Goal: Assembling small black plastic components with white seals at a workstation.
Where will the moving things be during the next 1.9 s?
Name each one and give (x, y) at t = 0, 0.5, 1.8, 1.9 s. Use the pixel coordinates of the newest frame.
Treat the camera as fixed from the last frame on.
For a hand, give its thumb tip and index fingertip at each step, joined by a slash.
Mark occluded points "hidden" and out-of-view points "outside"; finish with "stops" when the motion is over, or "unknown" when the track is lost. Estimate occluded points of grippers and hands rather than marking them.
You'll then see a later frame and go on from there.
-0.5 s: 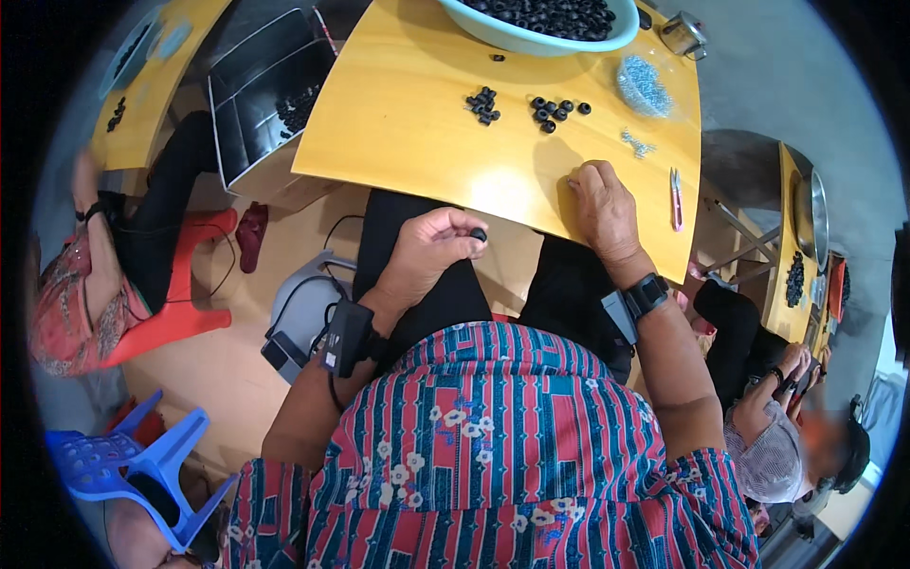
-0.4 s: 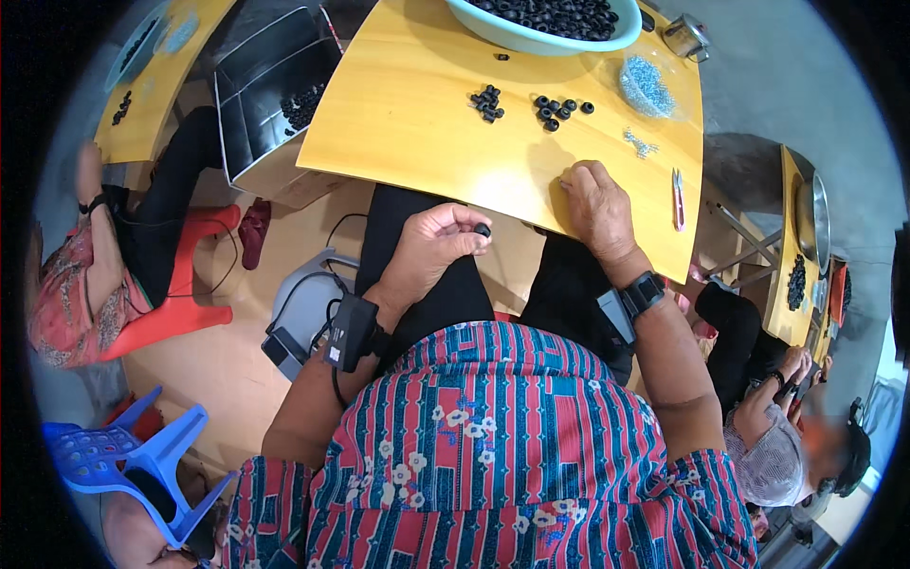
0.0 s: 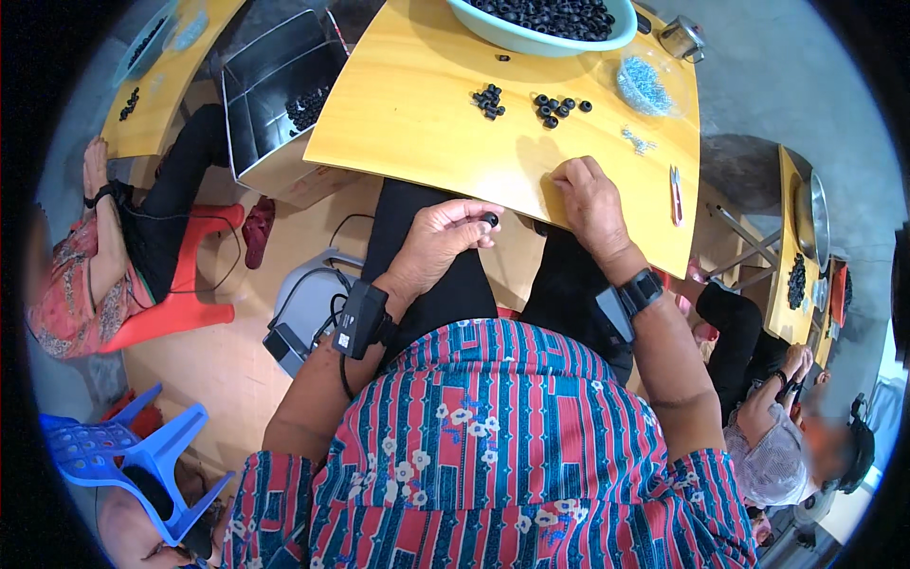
right hand: (560, 186)/(562, 179) (515, 220)/(512, 204) (504, 226)/(491, 208) (503, 227)/(490, 209)

